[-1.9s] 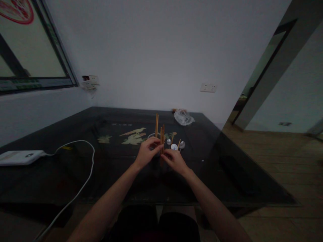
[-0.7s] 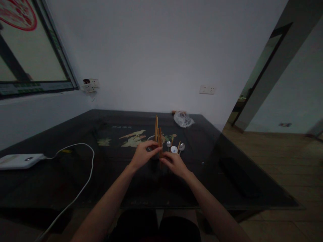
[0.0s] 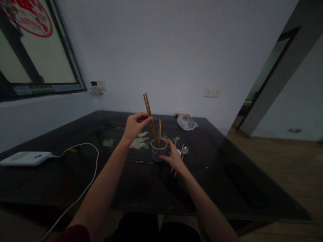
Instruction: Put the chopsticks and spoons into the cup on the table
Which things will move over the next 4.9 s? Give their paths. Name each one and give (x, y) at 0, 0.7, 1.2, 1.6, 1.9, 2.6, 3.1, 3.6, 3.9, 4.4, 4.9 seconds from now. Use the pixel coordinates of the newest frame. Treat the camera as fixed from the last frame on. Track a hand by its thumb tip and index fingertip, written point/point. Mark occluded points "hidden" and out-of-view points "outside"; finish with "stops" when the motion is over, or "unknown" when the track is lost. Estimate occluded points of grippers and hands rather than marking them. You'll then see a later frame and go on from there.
pair of wooden chopsticks: (151, 120) (155, 130) (156, 133) stops
left hand: (152, 119)/(151, 118) (156, 130)/(155, 131) (157, 134)/(155, 135) (157, 134)/(156, 135) (157, 134)/(156, 135) (160, 131)/(159, 132) (162, 131)/(160, 132) (163, 131)/(161, 132) (163, 131)/(160, 133) (150, 131)/(149, 129) (149, 137)/(149, 136)
right hand: (160, 156)/(166, 138) (157, 159)/(162, 141) (157, 159)/(162, 144) (157, 159)/(162, 145) (157, 159)/(162, 145) (157, 159)/(162, 144) (156, 159)/(161, 144) (157, 159)/(162, 145) (157, 159)/(162, 144) (156, 159)/(162, 144) (158, 158)/(164, 141)

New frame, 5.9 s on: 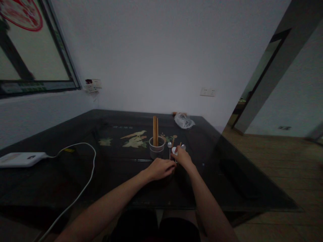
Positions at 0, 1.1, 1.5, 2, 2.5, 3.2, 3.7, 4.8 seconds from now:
white ceramic soup spoon: (174, 151) (175, 151) (179, 148) (189, 150) (188, 150) (187, 150) (190, 152) (190, 152)
left hand: (172, 169)/(176, 168) (169, 165)/(170, 163) (169, 164)/(170, 164) (170, 165)/(171, 164) (170, 165)/(172, 164) (169, 165)/(172, 163) (167, 163)/(168, 158) (168, 166)/(170, 158)
right hand: (172, 154)/(175, 152) (175, 157)/(175, 153) (179, 153)/(179, 151) (188, 154)/(189, 152) (187, 156)/(188, 153) (186, 153)/(188, 152) (173, 151)/(173, 149) (174, 152)/(175, 150)

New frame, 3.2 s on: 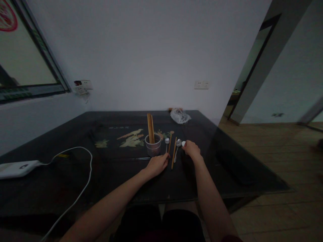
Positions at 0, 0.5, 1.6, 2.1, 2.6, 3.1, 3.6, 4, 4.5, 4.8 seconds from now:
pair of wooden chopsticks: (172, 152) (172, 152) (171, 152) (173, 152) (174, 142) (175, 136) (171, 138) (166, 135) (164, 139) (166, 140)
left hand: (167, 161)/(169, 158) (164, 159)/(165, 154) (166, 161)/(167, 154) (166, 161)/(166, 159) (169, 164)/(170, 157) (174, 166)/(175, 158) (167, 155)/(170, 148) (166, 153)/(166, 149) (164, 153)/(166, 152) (165, 155)/(166, 155)
right hand: (183, 148)/(185, 146) (170, 147)/(170, 145) (171, 147)/(172, 145) (171, 149)/(172, 144) (173, 141)/(174, 138) (174, 137)/(176, 135) (170, 138)/(173, 131) (165, 142)/(164, 136) (164, 142)/(163, 140) (164, 143)/(165, 141)

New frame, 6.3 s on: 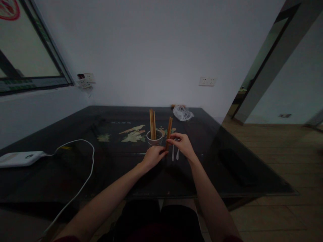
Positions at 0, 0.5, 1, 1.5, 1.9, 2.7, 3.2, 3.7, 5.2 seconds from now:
pair of wooden chopsticks: (169, 137) (169, 137) (170, 136) (170, 137) (176, 113) (159, 122) stops
left hand: (167, 152)/(166, 153) (168, 152)/(167, 152) (150, 137)/(145, 127) (158, 149)/(153, 135) (157, 149)/(154, 138) stops
right hand: (167, 140)/(168, 139) (167, 139)/(168, 139) (168, 138)/(169, 138) (169, 136)/(170, 137) (174, 115)/(174, 115) (157, 125)/(159, 125) (156, 128)/(158, 128) (158, 128)/(159, 129) (158, 125)/(158, 126)

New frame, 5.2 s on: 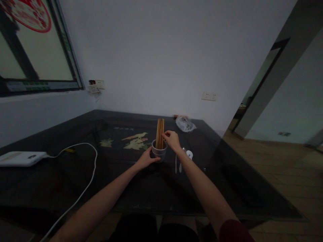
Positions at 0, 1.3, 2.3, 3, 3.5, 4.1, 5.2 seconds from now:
right hand: (163, 134)/(162, 136) (166, 139)/(165, 136) (166, 158)/(165, 149) (166, 159)/(165, 150) (167, 159)/(167, 149) (159, 156)/(163, 136) (157, 154)/(162, 135)

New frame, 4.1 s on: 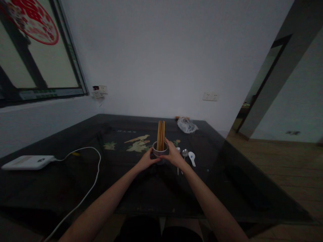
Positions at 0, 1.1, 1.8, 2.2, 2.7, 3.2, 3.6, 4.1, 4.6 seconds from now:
left hand: (161, 159)/(159, 147) (160, 159)/(159, 148) (160, 159)/(157, 147) (155, 152)/(152, 141) (154, 150)/(151, 141) (161, 156)/(164, 156) (185, 161)/(186, 160) (180, 156)/(180, 154) (179, 156)/(179, 157)
right hand: (160, 157)/(164, 137) (159, 156)/(163, 137) (172, 165)/(171, 157) (174, 162)/(171, 163) (175, 161)/(172, 163) (180, 157)/(177, 159) (192, 152)/(188, 152) stops

